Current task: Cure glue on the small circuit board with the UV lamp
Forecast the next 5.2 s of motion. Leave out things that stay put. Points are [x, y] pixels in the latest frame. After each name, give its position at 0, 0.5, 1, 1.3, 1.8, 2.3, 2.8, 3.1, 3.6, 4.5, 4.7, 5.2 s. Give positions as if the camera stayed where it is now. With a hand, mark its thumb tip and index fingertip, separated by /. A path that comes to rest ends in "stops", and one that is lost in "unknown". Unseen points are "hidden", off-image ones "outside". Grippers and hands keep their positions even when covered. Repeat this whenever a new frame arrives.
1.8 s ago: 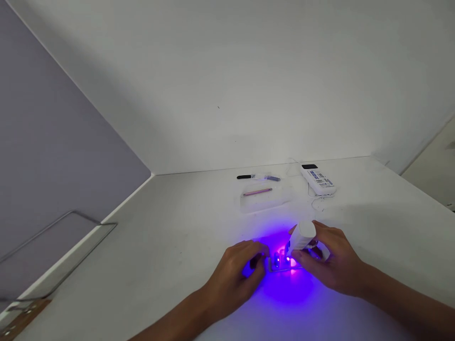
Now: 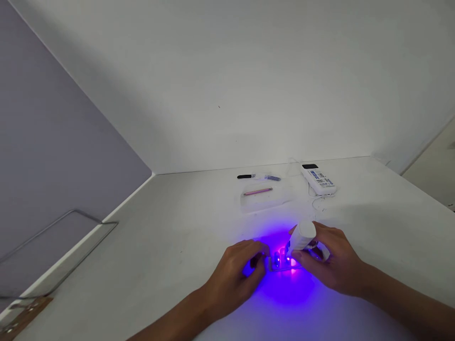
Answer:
right hand: [293, 250]/[298, 259] [294, 249]/[297, 257] [293, 250]/[296, 258] [294, 251]/[297, 259] [293, 250]/[296, 258] [293, 250]/[296, 257] [293, 250]/[295, 256] [294, 250]/[294, 256] [293, 250]/[300, 259] [295, 249]/[297, 258] [296, 248]/[297, 258] [296, 246]/[292, 249]

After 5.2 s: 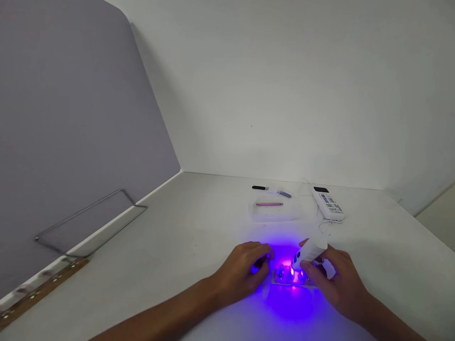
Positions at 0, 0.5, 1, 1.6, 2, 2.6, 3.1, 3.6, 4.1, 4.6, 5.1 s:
white handheld UV lamp: [310, 252] [310, 251] [311, 248] [311, 251] [309, 252] [310, 252] [319, 257] [324, 257] [321, 258] [314, 255] [314, 254]
left hand: [264, 259]/[269, 267] [263, 257]/[268, 266] [265, 259]/[269, 267] [273, 278]/[271, 277] [273, 277]/[272, 280] [277, 276]/[273, 280] [274, 276]/[269, 282] [272, 281]/[271, 285] [272, 278]/[265, 287] [271, 279]/[260, 283] [275, 280]/[262, 286]
right hand: [302, 260]/[298, 263] [302, 258]/[301, 267] [301, 259]/[300, 263] [301, 259]/[301, 268] [301, 261]/[304, 273] [304, 259]/[300, 261] [313, 261]/[308, 261] [313, 258]/[314, 261] [307, 257]/[312, 266] [297, 263]/[303, 267] [296, 263]/[300, 268]

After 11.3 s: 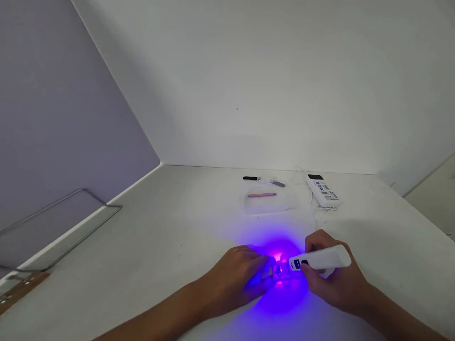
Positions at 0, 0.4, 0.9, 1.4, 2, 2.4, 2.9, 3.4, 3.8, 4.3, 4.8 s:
right hand: [306, 262]/[311, 263] [307, 262]/[307, 265] [306, 261]/[305, 267] [306, 259]/[307, 268] [306, 260]/[309, 270] [308, 253]/[312, 265] [309, 257]/[312, 266] [310, 259]/[312, 267] [308, 258]/[309, 266] stops

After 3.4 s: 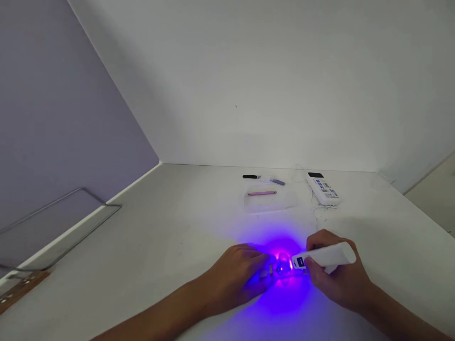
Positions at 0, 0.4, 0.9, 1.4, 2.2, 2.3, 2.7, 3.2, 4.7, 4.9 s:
white handheld UV lamp: [324, 257] [323, 257] [321, 258] [320, 259] [319, 263] [319, 263] [319, 264] [319, 264] [319, 265] [323, 263]
left hand: [276, 273]/[268, 280] [277, 273]/[267, 280] [277, 273]/[269, 279] [277, 272]/[272, 277] [276, 274]/[270, 279] [277, 274]/[271, 278] [276, 274]/[274, 278] [277, 274]/[275, 276] [277, 273]/[277, 270] [277, 274]/[275, 272]

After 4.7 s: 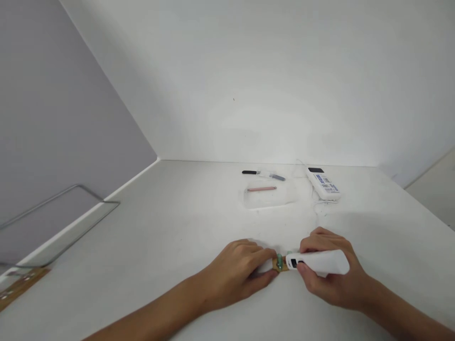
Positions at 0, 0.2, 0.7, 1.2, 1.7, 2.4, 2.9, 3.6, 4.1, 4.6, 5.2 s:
white handheld UV lamp: [318, 261] [322, 259] [322, 258] [311, 246] [309, 246] [308, 248] [308, 250] [307, 252] [306, 255] [304, 258] [304, 259]
left hand: [276, 269]/[276, 266] [275, 270]/[274, 268] [278, 269]/[268, 276] [282, 276]/[281, 279] [281, 275]/[277, 274] [276, 273]/[276, 274] stops
right hand: [303, 257]/[307, 266] [307, 257]/[308, 265] [306, 255]/[307, 265] [290, 257]/[296, 266] [288, 258]/[294, 265] [288, 262]/[299, 272] [287, 261]/[297, 272] [286, 263]/[295, 275] [284, 264]/[294, 273] [282, 270]/[289, 271] [283, 271]/[290, 271]

